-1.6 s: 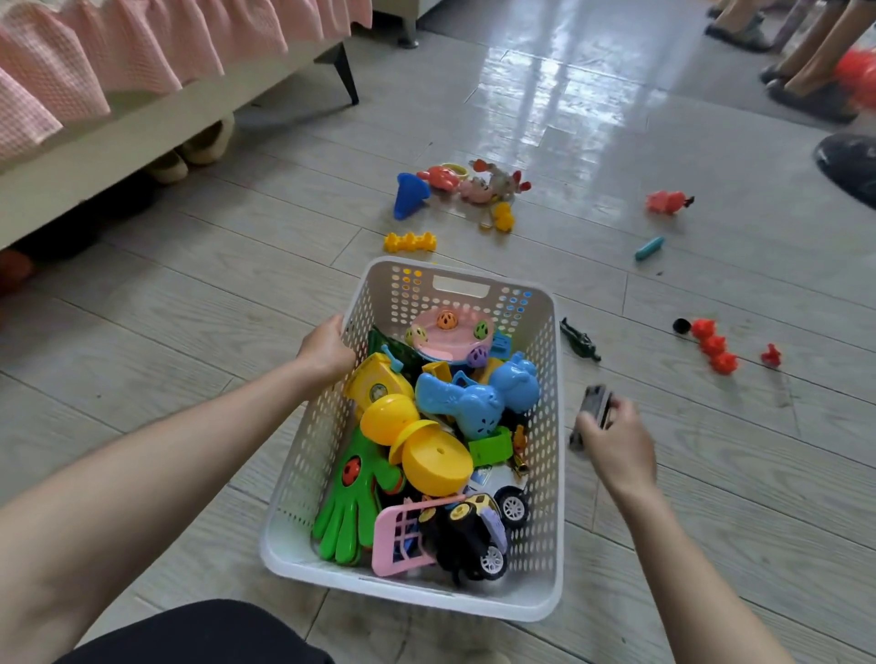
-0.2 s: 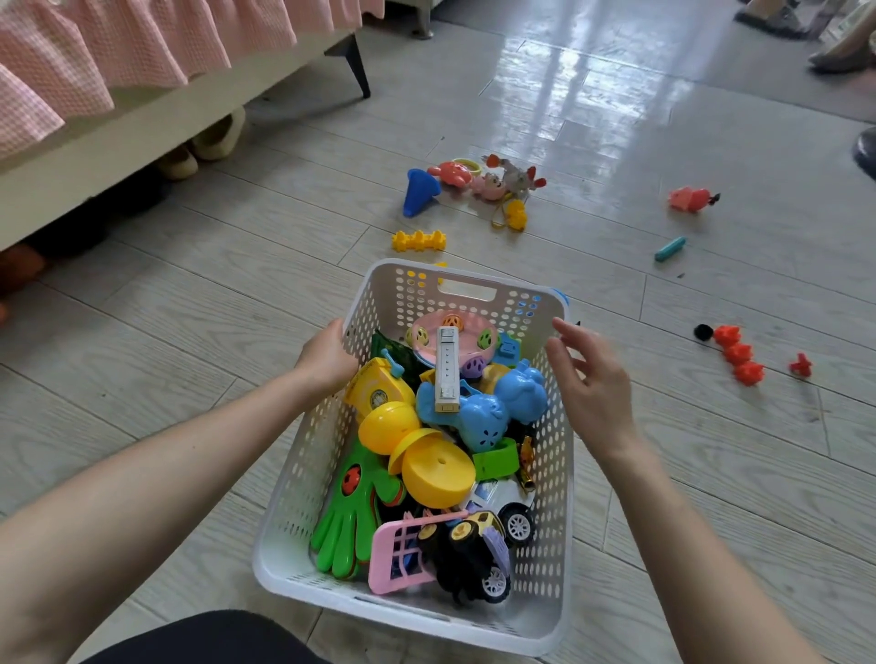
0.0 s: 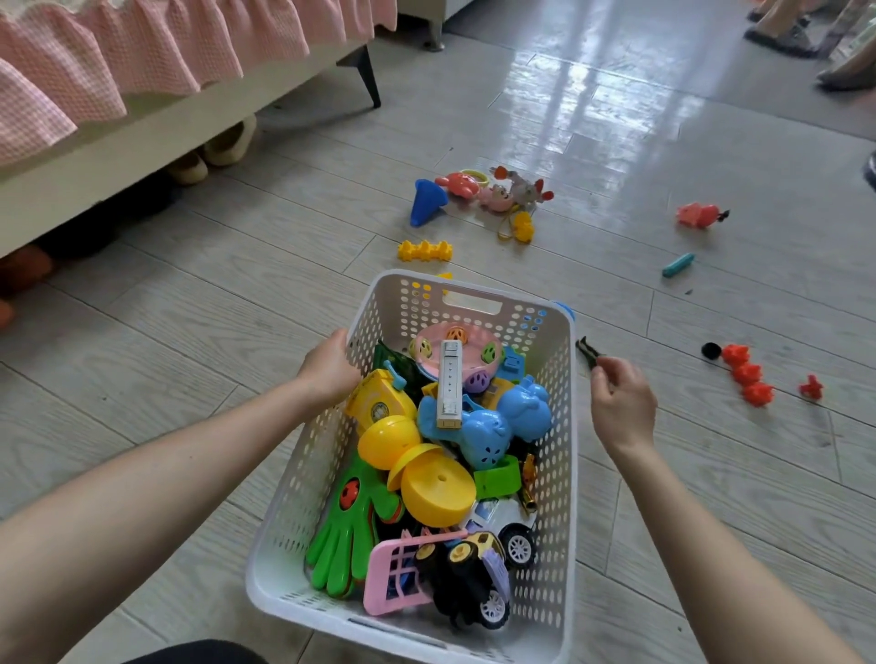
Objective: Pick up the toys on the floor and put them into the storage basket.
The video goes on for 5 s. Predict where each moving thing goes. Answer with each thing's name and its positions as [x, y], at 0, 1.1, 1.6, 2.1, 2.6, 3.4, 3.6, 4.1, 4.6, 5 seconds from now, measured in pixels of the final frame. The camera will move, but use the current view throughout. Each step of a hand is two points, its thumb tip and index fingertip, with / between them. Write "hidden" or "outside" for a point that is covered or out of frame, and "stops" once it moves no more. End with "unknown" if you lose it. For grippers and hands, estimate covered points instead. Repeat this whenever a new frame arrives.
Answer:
white perforated storage basket: [427, 468] [430, 463] [430, 464] [425, 460] [352, 379] [331, 371] [331, 372] [331, 383] [348, 367] [337, 399]
dark green toy soldier: [590, 353] [585, 380] [376, 269] stops
left hand: [350, 366]/[353, 334] [352, 355]/[354, 349] [347, 353]/[344, 340] [340, 349]/[340, 335] [213, 327]/[210, 317] [257, 284]/[245, 258] [245, 282]/[235, 261] [267, 282]/[244, 261] [303, 253]/[274, 252] [236, 311]/[200, 321]
right hand: [601, 365]/[600, 355] [602, 383]/[598, 380] [564, 308]/[563, 307] [542, 379]/[534, 358] [414, 278]/[400, 261] [412, 288]/[404, 262] [428, 267]/[420, 250] [452, 282]/[441, 265] [456, 270]/[454, 263] [445, 289]/[442, 280]

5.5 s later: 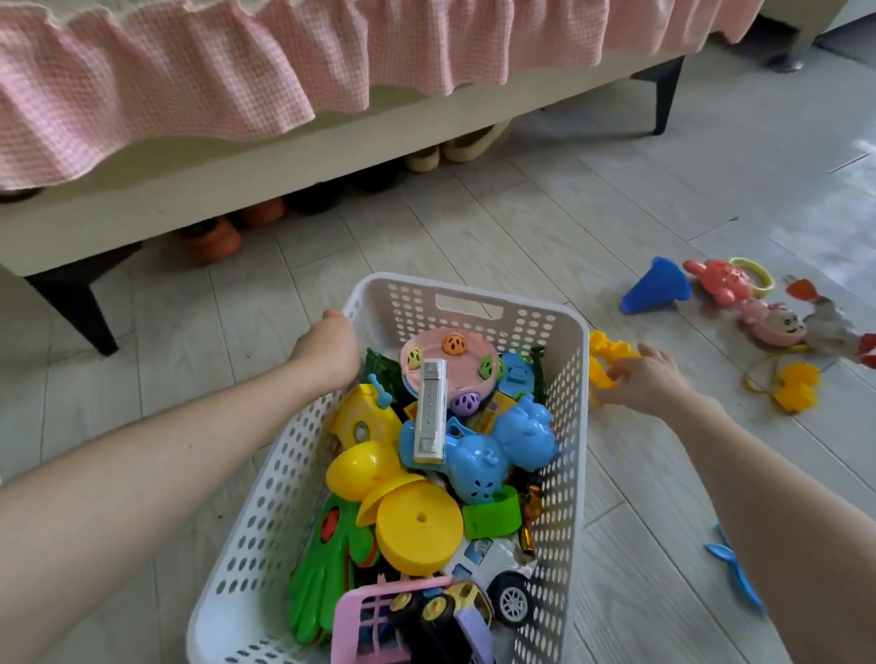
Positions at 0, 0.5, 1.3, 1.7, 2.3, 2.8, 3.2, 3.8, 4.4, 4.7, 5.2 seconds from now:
white perforated storage basket: [413, 486] [409, 492] [414, 497] [595, 502] [609, 506] [609, 503] [611, 508] [579, 370] [569, 383] [574, 379] [580, 368]
long yellow building block: [613, 349] [613, 387] [619, 306] stops
short yellow building block: [600, 374] [616, 413] [614, 345] stops
blue bunny-eared toy bowl: [742, 575] [742, 575] [742, 575] [742, 575] [702, 445] [679, 370] [620, 266] stops
dark blue toy funnel: [658, 286] [658, 286] [658, 286] [658, 286] [658, 286] [658, 286] [658, 286] [677, 276] [695, 266] [704, 261] [532, 237]
left hand: [332, 352]/[325, 325] [331, 355]/[320, 327] [340, 387]/[353, 348] [485, 387]/[495, 348] [498, 394]/[499, 359] [501, 389]/[502, 359] [497, 392]/[500, 358] [472, 296]/[462, 267] [461, 301]/[454, 284] [460, 306]/[454, 286] [469, 302]/[460, 285]
right hand: [592, 391]/[606, 375] [611, 420]/[629, 423] [550, 483]/[550, 467] [753, 500]/[734, 471] [759, 554]/[773, 547] [758, 405]/[813, 356] [772, 478]/[759, 477] [697, 310]/[686, 315] [671, 289]/[671, 276] [743, 255]/[748, 234] [685, 263]/[688, 246]

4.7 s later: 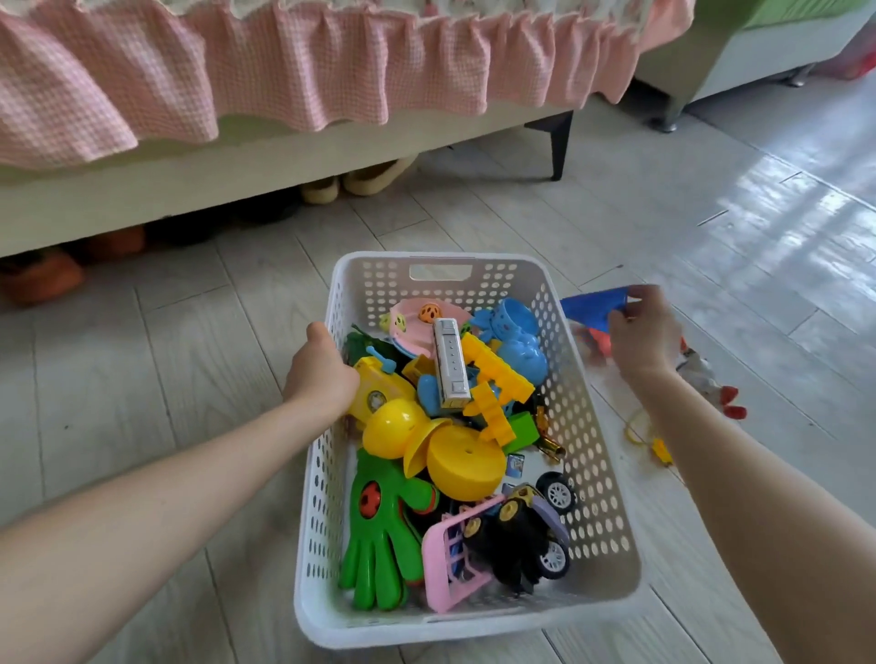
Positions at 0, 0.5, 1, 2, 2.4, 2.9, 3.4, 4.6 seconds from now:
white perforated storage basket: [458, 445] [461, 436] [463, 435] [541, 383] [517, 386] stops
dark blue toy funnel: [597, 307] [454, 270] stops
coral rattle with yellow ring: [601, 340] [601, 340] [601, 340] [601, 340] [601, 340] [624, 315] [621, 274] [625, 333]
pink animal-face rattle: [656, 372] [656, 372] [656, 372] [656, 372] [656, 372] [656, 372] hidden [674, 342]
gray and red toy figure: [702, 378] [702, 378] [702, 378] [702, 378] [702, 378] [702, 378] [702, 378] [718, 345]
left hand: [330, 365]/[326, 341] [340, 361]/[333, 339] [348, 391]/[331, 366] [417, 344]/[403, 318] [423, 343]/[410, 328] [416, 344]/[403, 324] [428, 348]/[406, 320] [419, 347]/[401, 317]
right hand: [622, 311]/[627, 288] [555, 329]/[561, 308] [581, 339]/[580, 324] [640, 309]/[650, 310] [643, 277]/[637, 293] [620, 313]/[617, 297] [649, 292]/[638, 259] [674, 360]/[698, 373]

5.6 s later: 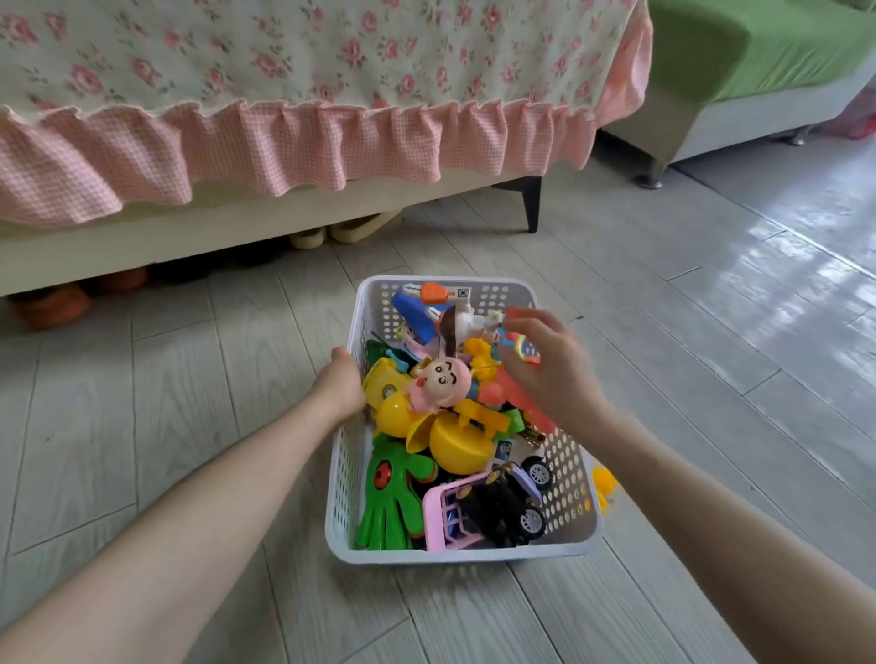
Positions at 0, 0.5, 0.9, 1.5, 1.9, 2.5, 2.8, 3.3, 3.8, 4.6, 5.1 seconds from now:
white perforated storage basket: [456, 422] [457, 422] [454, 423] [458, 427] [650, 535] [706, 594] [706, 600] [692, 602] [705, 612] [697, 602] [705, 603]
gray and red toy figure: [468, 323] outside stops
chunky yellow toy block: [602, 486] [596, 483] [629, 380] outside stops
pink pig figure: hidden hidden hidden outside outside outside outside outside outside outside [781, 498]
left hand: [363, 386]/[341, 361] [357, 392]/[341, 361] [352, 391]/[338, 361] [360, 382]/[353, 362] [548, 427]/[549, 410] [630, 466]/[628, 441] [626, 464]/[623, 443] stops
right hand: [502, 344]/[502, 319] [588, 492]/[597, 481] [606, 379]/[623, 360] [573, 441]/[564, 458] [826, 640]/[800, 651] outside outside outside outside outside outside/[859, 490]

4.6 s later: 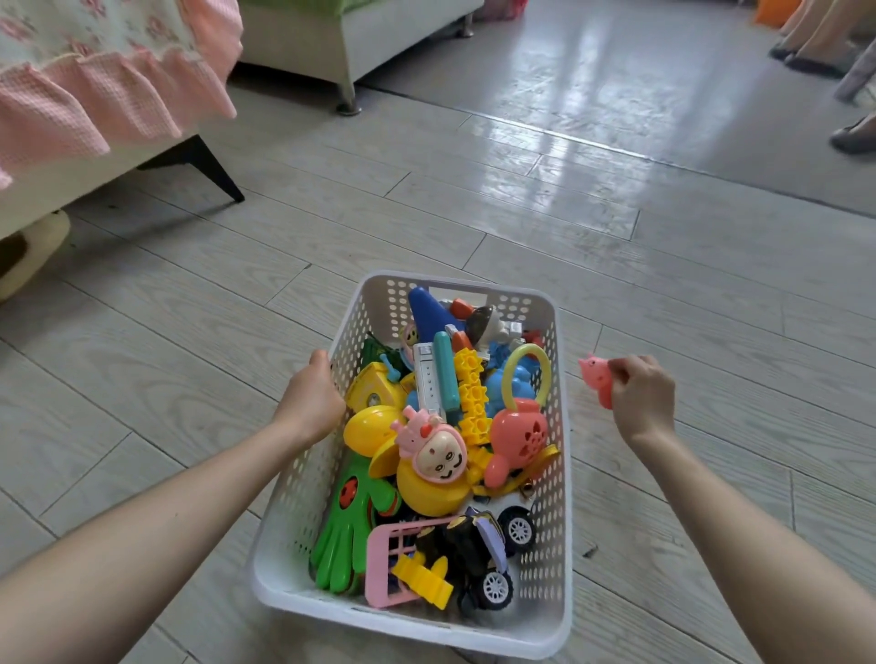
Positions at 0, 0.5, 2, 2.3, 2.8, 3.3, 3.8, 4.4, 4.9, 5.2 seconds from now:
white perforated storage basket: [431, 459] [434, 456] [444, 553] [439, 556] [442, 547] [441, 549] [441, 550] [443, 558] [448, 600] [458, 581]
pink pig figure: [601, 379] [432, 345] [390, 477] stops
small black toy wheel: outside outside outside outside [677, 659] hidden hidden hidden hidden hidden
left hand: [326, 384]/[327, 367] [327, 387]/[326, 367] [372, 426]/[381, 412] [371, 431]/[375, 410] [371, 428]/[375, 416] [372, 432]/[378, 415] [371, 433]/[378, 415] [373, 434]/[378, 414] [386, 522]/[397, 480] [354, 497]/[373, 463]
right hand: [619, 371]/[613, 366] [451, 318]/[432, 311] outside outside [639, 647]/[642, 649] outside outside outside/[600, 633] outside/[551, 637] [594, 600]/[572, 570]

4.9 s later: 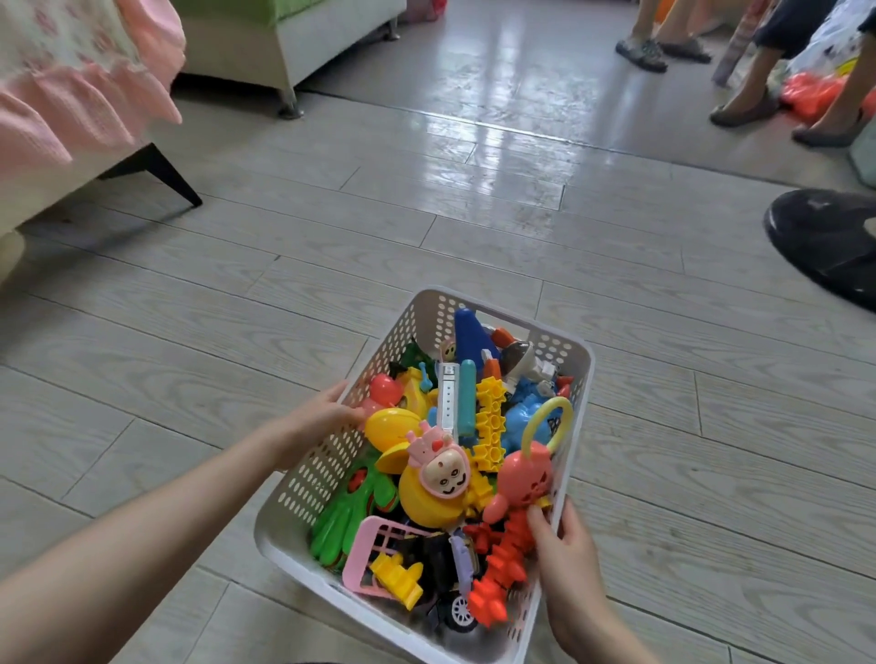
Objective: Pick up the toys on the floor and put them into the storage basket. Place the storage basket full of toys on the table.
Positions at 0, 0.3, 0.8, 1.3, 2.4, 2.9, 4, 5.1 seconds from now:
white perforated storage basket: [441, 472] [447, 461] [434, 343] outside hidden hidden hidden hidden
left hand: [386, 423]/[389, 396] [356, 413]/[367, 391] [315, 309]/[322, 292] outside unknown
right hand: [526, 501]/[520, 485] [546, 452]/[530, 438] [554, 316]/[532, 301] outside unknown

